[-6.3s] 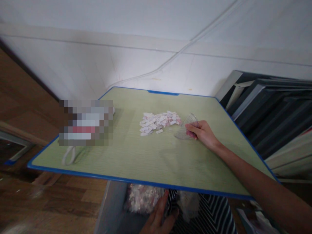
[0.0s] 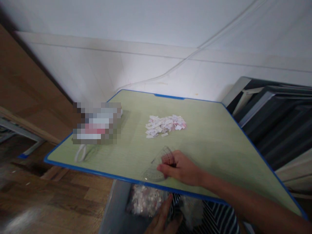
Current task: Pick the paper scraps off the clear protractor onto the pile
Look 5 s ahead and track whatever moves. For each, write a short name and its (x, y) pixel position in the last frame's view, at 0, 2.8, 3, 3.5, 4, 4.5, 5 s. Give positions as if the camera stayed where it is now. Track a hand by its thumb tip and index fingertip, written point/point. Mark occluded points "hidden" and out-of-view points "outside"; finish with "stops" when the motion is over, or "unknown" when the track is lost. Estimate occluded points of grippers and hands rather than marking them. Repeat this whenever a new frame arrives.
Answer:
clear plastic protractor: (159, 166) (184, 139) (191, 147) (199, 169) (199, 166) (193, 162) (174, 135)
small white paper scrap: hidden (171, 148) (182, 163) (196, 194) (197, 194) hidden hidden
right hand: (156, 171)/(170, 177) (181, 137)/(189, 144) (190, 149)/(200, 153) (200, 177)/(210, 173) (200, 174)/(207, 173) (194, 168)/(200, 168) (173, 132)/(177, 140)

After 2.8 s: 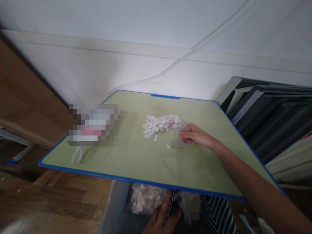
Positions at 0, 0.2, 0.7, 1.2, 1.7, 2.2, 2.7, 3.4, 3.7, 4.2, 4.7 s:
clear plastic protractor: (180, 138) (188, 145) (196, 166) (195, 163) (190, 159) (171, 134) (173, 137) (161, 160) (160, 158) (159, 167) (168, 134)
small white paper scrap: (169, 146) (179, 161) (193, 189) (194, 189) hidden hidden hidden hidden hidden hidden hidden
left hand: (169, 223)/(178, 211) (168, 224)/(182, 215) outside/(170, 224) outside/(172, 227) outside/(171, 229) outside/(172, 229) outside/(171, 231) outside/(171, 232) outside/(171, 230) stops
right hand: (178, 135)/(185, 142) (186, 147)/(196, 150) (196, 173)/(206, 169) (196, 170)/(203, 168) (190, 164)/(197, 165) (170, 131)/(175, 139) (170, 136)/(177, 142) (159, 165)/(172, 169) (158, 162)/(168, 169) (159, 170)/(168, 174) (167, 133)/(171, 142)

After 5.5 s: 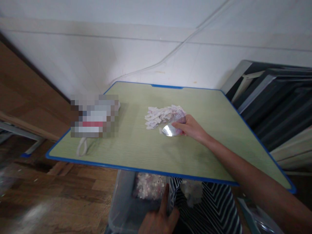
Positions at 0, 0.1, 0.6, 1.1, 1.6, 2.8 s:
clear plastic protractor: (173, 125) (178, 128) (205, 154) (204, 156) (205, 113) (193, 110)
white paper strip: (161, 131) (166, 134) (203, 177) (204, 179) hidden hidden
right hand: (172, 124)/(179, 132) (177, 125)/(184, 132) (203, 164)/(216, 158) (204, 163)/(216, 157) (206, 106)/(208, 120) (190, 109)/(197, 104)

